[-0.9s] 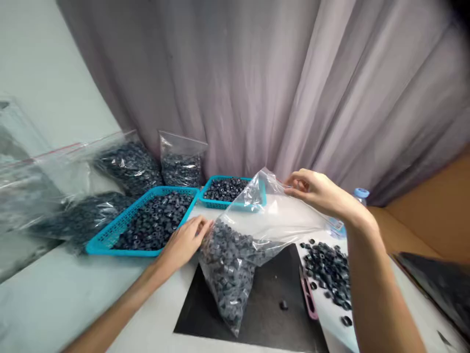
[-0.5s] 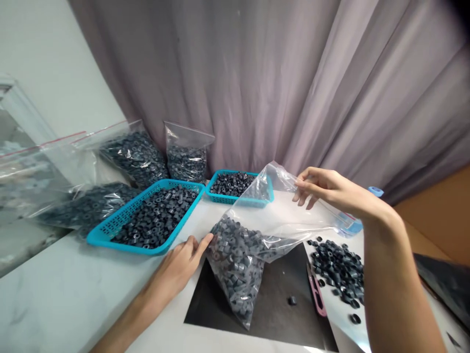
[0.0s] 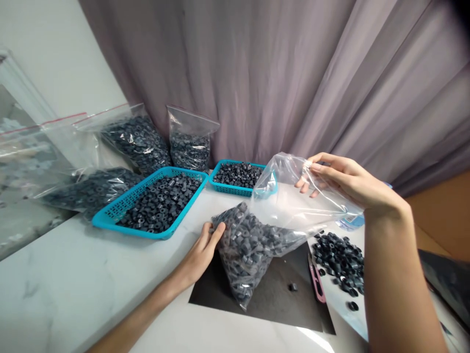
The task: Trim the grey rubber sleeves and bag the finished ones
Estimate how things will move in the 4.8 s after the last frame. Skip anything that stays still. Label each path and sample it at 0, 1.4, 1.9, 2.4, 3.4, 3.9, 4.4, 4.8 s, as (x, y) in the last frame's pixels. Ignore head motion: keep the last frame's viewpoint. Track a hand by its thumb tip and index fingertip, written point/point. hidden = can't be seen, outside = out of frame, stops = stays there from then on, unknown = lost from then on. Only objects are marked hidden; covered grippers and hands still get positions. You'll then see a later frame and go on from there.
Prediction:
clear zip bag of grey sleeves: (261, 227) (230, 239) (230, 238) (237, 227) (242, 208) (239, 203) (244, 213) (249, 214)
handful of grey rubber sleeves: hidden hidden hidden hidden (268, 217) (279, 246) (265, 255) (273, 259)
left hand: (220, 225)/(221, 228) (197, 212)/(199, 216) (203, 212)/(205, 210) (226, 241)/(196, 205) (216, 208)/(214, 187) (218, 204)/(213, 185) (218, 210)/(211, 189) (219, 212)/(214, 197)

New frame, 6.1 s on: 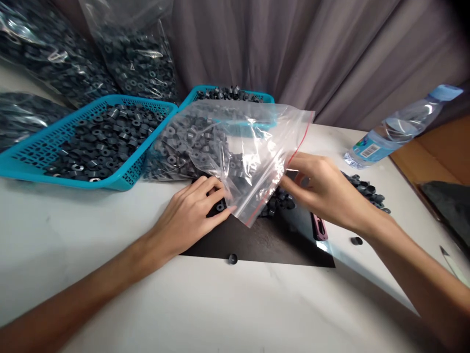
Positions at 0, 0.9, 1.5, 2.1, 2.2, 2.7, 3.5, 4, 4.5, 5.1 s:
clear zip bag of grey sleeves: (224, 154) (223, 130) (210, 120) (222, 142) stops
grey rubber sleeve: (232, 259) (232, 259) (232, 259) (232, 259) (232, 259) (232, 259) (232, 259) (232, 259) (235, 254) (251, 212)
left hand: (230, 205)/(232, 198) (263, 184)/(265, 175) (233, 179)/(233, 178) (258, 209)/(268, 188) (264, 216)/(276, 193) (268, 221)/(277, 206) (270, 219)/(275, 209) (258, 226)/(264, 219) (234, 259)/(229, 251) (251, 219)/(254, 214)
right hand: (274, 174)/(265, 180) (289, 179)/(285, 185) (358, 178)/(359, 174) (292, 202)/(284, 196) (292, 201)/(285, 197) (285, 212)/(273, 208) (277, 224)/(274, 218) (279, 230)/(272, 217) (284, 224)/(281, 218) (293, 231)/(291, 218)

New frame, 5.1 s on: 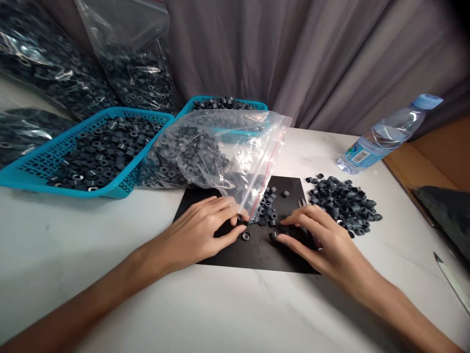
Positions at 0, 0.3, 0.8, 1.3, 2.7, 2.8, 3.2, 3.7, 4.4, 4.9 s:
pink thread snips: (302, 204) (302, 204) (302, 204) (308, 215) (284, 234) (284, 233) (285, 234) (286, 236) stops
grey rubber sleeve: hidden (255, 227) (272, 237) (272, 234) (264, 227) (265, 228) (266, 231) stops
left hand: (242, 227)/(245, 222) (256, 231)/(258, 222) (272, 243)/(275, 232) (273, 238)/(273, 225) (264, 226)/(267, 221) (265, 228)/(268, 221) (267, 229)/(272, 223) (263, 231)/(266, 228) (261, 226)/(265, 230) (262, 228)/(264, 233)
right hand: (283, 239)/(281, 226) (289, 238)/(285, 237) (288, 241)/(291, 221) (313, 223)/(315, 226) (297, 248)/(288, 222) (297, 248)/(290, 220) (299, 248)/(295, 222) (298, 250)/(295, 224) (300, 243)/(296, 224) (299, 244)/(296, 224)

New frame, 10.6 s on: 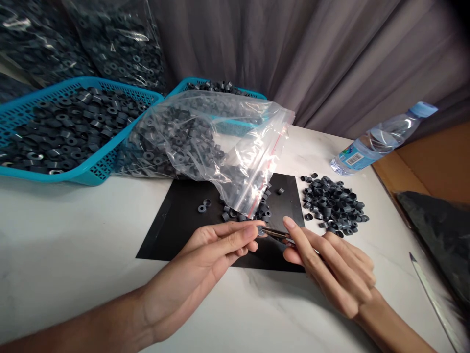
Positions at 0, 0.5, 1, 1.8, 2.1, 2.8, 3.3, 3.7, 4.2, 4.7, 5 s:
pink thread snips: (282, 236) (286, 237) (283, 237) (284, 241) (287, 243) (287, 240) (288, 242) (296, 241) (290, 258) (351, 188) (367, 185)
grey rubber sleeve: (261, 231) (263, 232) (261, 233) (265, 238) (264, 238) (265, 237) (266, 238) (266, 237) (265, 249) hidden hidden
left hand: (253, 226)/(254, 224) (257, 225)/(258, 224) (258, 228)/(260, 225) (260, 231)/(262, 230) (261, 231)/(265, 230) (261, 232)/(263, 232) (261, 232)/(265, 231) (262, 229)/(264, 233) (268, 241)/(268, 236) (260, 229)/(262, 216) (251, 234)/(249, 221)
right hand: (291, 243)/(290, 226) (296, 245)/(298, 227) (295, 243)/(294, 223) (292, 249)/(292, 225) (296, 256)/(297, 229) (296, 247)/(298, 224) (295, 252)/(295, 228) (304, 251)/(307, 226) (281, 262)/(279, 233) (344, 192)/(339, 191) (360, 186)/(361, 188)

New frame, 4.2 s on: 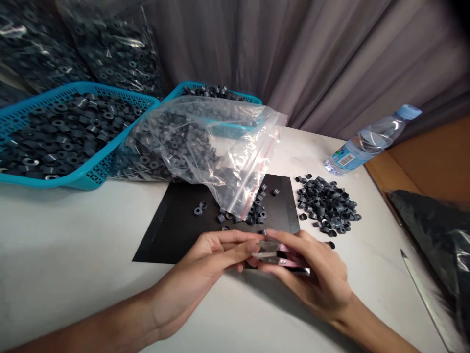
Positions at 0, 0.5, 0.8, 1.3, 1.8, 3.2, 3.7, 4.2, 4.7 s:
pink thread snips: (283, 258) (343, 189) (358, 186) (333, 237) (296, 225) (278, 200) stops
grey rubber sleeve: hidden hidden hidden hidden hidden hidden (257, 212) (261, 230) (256, 240)
left hand: (261, 241)/(262, 237) (254, 230)/(257, 218) (246, 235)/(244, 222) (239, 232)/(236, 229) (262, 239)/(265, 232) (247, 236)/(253, 221) (250, 227)/(249, 211) (251, 238)/(262, 238) (249, 241)/(255, 241)
right hand: (274, 262)/(272, 233) (336, 192)/(331, 191) (351, 186)/(353, 188) (332, 237)/(330, 239) (295, 226)/(299, 228) (280, 222)/(268, 207) (265, 214)/(260, 214) (271, 230)/(264, 234) (278, 226)/(277, 225)

